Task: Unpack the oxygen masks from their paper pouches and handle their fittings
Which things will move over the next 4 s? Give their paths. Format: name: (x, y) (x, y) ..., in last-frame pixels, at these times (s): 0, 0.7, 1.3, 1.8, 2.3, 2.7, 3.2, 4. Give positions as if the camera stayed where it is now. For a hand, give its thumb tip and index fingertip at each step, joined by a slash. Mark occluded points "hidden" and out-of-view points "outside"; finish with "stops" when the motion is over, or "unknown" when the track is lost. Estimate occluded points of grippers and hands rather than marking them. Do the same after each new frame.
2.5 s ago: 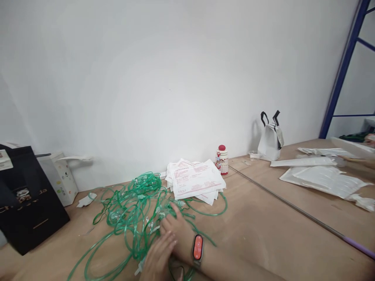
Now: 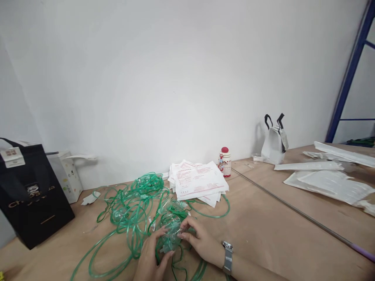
clear green oxygen mask: (170, 236) (162, 238) (94, 204) hidden hidden hidden hidden hidden
clear oxygen mask with green strap: (120, 215) (120, 215) (120, 215) (120, 215) (120, 215) (120, 212) (124, 211) (100, 163)
left hand: (168, 249)/(166, 233) (156, 253)/(152, 234) (102, 204)/(89, 203) (152, 202)/(150, 187) (114, 213)/(112, 208) (113, 212)/(111, 208) (128, 210)/(127, 204) (104, 163)/(100, 158)
right hand: (181, 233)/(181, 231) (193, 208)/(189, 206) (188, 217)/(183, 213) (188, 217)/(183, 211) (186, 218)/(182, 211) (186, 218)/(183, 211) (186, 217)/(183, 210) (176, 182)/(173, 179)

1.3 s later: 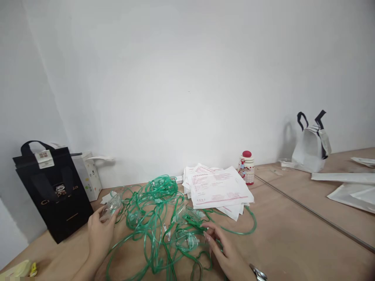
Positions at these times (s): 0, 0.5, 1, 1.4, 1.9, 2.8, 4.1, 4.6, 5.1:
clear oxygen mask with green strap: (135, 218) (135, 218) (135, 218) (135, 217) (139, 217) (117, 171) hidden hidden (199, 170)
left hand: (118, 208)/(107, 205) (167, 212)/(165, 195) (129, 218)/(127, 212) (128, 216)/(127, 211) (142, 216)/(142, 208) (120, 169)/(117, 163) (187, 200)/(191, 195) (187, 200)/(190, 203) (164, 199)/(157, 199)
right hand: (208, 233)/(201, 226) (208, 234)/(202, 225) (206, 234)/(200, 224) (205, 234)/(201, 224) (206, 232)/(201, 223) (196, 194)/(191, 189) unknown

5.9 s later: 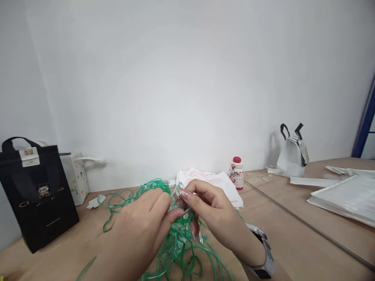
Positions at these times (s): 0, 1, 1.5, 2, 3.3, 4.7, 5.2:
clear oxygen mask with green strap: (179, 200) (186, 223) (186, 230) (190, 231) (181, 214) (175, 213) (173, 218)
metal nose clip strip: hidden hidden hidden (198, 212) (180, 205) hidden (152, 192)
right hand: (179, 189)/(184, 204) (186, 213)/(205, 246) (189, 235)/(196, 255) (205, 199)/(205, 218) (187, 210)/(186, 242) (162, 238)/(164, 232) (180, 229)/(187, 232)

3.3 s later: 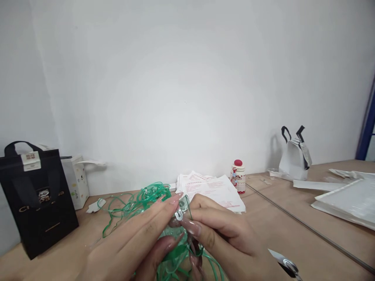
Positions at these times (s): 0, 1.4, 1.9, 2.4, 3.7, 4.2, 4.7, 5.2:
clear oxygen mask with green strap: (180, 222) (175, 220) (173, 226) (197, 187) (189, 186) (195, 194) (184, 196) (185, 197)
metal nose clip strip: (179, 213) hidden (152, 198) (254, 275) stops
right hand: (186, 218)/(186, 252) (161, 247)/(164, 241) (180, 238)/(187, 241) (205, 190)/(204, 199) (200, 181)/(192, 189) (202, 175)/(196, 191) (190, 178)/(189, 191) (192, 180)/(193, 184)

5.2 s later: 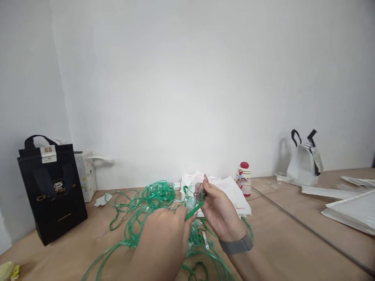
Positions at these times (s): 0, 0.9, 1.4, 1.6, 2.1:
clear oxygen mask with green strap: (194, 195) (211, 185) (204, 190) (201, 197) (198, 202)
left hand: (187, 213)/(184, 225) (204, 203)/(206, 231) (194, 202)/(183, 203) (207, 221)/(194, 217) (207, 222)/(197, 224)
right hand: (201, 179)/(202, 184) (222, 166)/(218, 184) (208, 177)/(201, 188) (205, 180)/(201, 194) (199, 186)/(208, 213)

